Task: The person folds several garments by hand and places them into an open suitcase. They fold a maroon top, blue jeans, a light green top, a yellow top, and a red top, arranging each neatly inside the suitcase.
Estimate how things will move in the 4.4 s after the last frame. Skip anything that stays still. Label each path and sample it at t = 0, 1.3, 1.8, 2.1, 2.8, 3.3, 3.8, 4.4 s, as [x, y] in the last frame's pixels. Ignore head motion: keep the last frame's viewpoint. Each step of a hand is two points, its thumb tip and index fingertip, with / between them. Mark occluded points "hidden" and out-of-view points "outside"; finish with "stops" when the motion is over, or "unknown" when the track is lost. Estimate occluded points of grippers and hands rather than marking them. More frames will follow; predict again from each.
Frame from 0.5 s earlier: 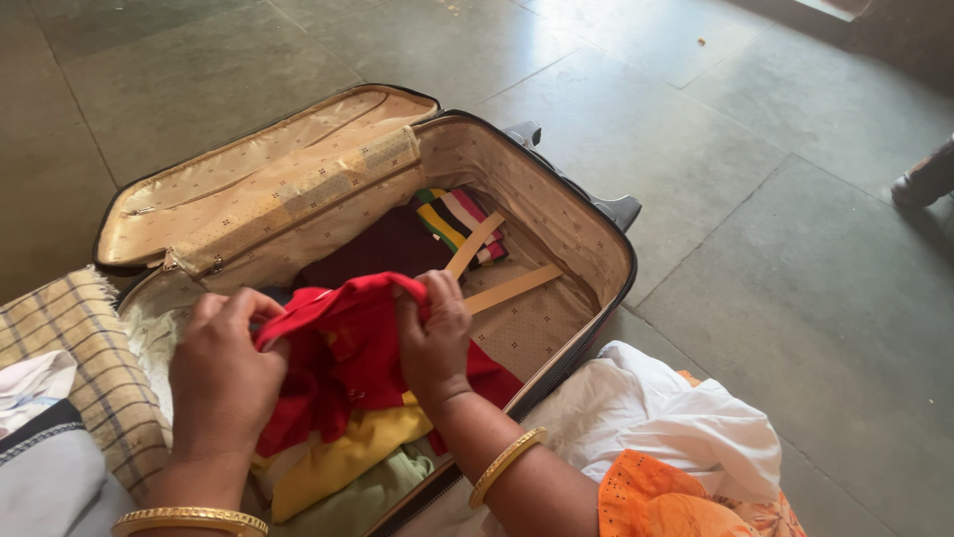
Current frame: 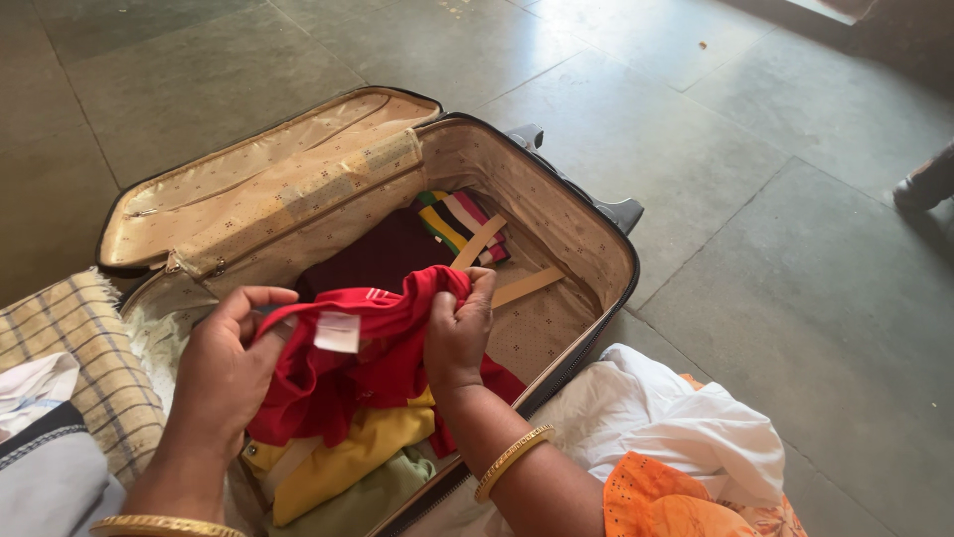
red top: [365, 355] [337, 380] [364, 311] [367, 284] [360, 264] [347, 337] stops
left hand: [302, 322]/[300, 301] [353, 342]/[337, 318] [302, 318]/[302, 303] [266, 291]/[273, 285] [184, 280]/[192, 271] [227, 313]/[218, 306] [205, 296]/[183, 285] [191, 293]/[185, 283]
right hand: [451, 293]/[458, 279] [351, 341]/[352, 326] [385, 236]/[386, 229] [421, 189]/[419, 190] [430, 155]/[410, 137] [381, 243]/[393, 224] [403, 324]/[441, 325] [408, 349]/[422, 329]

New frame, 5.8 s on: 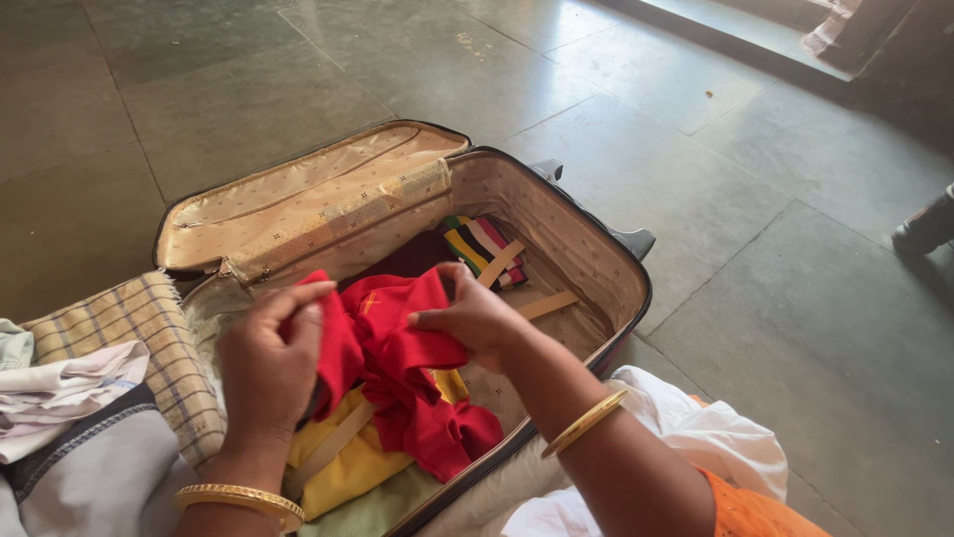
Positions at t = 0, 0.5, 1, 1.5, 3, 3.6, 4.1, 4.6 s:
red top: [391, 351] [397, 374] [388, 377] [386, 382] [398, 368] [377, 341] stops
left hand: [320, 299]/[327, 283] [411, 356]/[377, 268] [317, 301]/[329, 290] [299, 304]/[310, 311] [358, 313]/[350, 307] [302, 299]/[301, 279] [309, 303]/[308, 285] [309, 304]/[308, 286]
right hand: [411, 315]/[432, 272] [397, 287]/[374, 284] [350, 315]/[352, 303] [341, 365]/[385, 336] [366, 303]/[367, 267] [421, 351]/[414, 279] [452, 250]/[443, 253] [452, 275]/[447, 238]

